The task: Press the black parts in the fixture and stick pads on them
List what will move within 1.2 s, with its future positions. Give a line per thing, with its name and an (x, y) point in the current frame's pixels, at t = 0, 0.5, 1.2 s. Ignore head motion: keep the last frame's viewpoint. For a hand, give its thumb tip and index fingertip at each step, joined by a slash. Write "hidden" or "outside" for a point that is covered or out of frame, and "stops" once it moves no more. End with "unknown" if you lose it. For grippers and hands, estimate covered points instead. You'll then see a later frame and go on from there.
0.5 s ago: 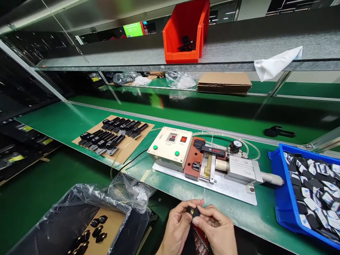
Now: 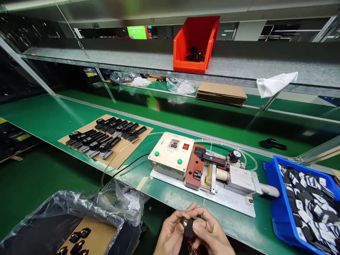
black knob with brass insert: (186, 225) (186, 210) hidden
black knob with brass insert: hidden (214, 181) (232, 202)
black adhesive pad: (190, 228) (191, 209) hidden
left hand: (183, 224)/(189, 220) (186, 214)/(187, 205) (197, 175)/(200, 171)
right hand: (194, 224)/(190, 217) (219, 185)/(219, 180) (328, 219)/(327, 213)

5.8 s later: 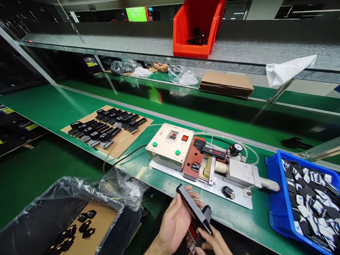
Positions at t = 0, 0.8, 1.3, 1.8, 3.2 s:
long black plastic handle: (194, 209) (194, 204) (191, 209) (187, 210) (188, 189)
black adhesive pad: hidden hidden (222, 214) (195, 219) (191, 203)
left hand: (180, 193)/(191, 189) (185, 198)/(185, 188) (181, 198)/(191, 190) (184, 217)/(189, 201) (181, 196)/(187, 180)

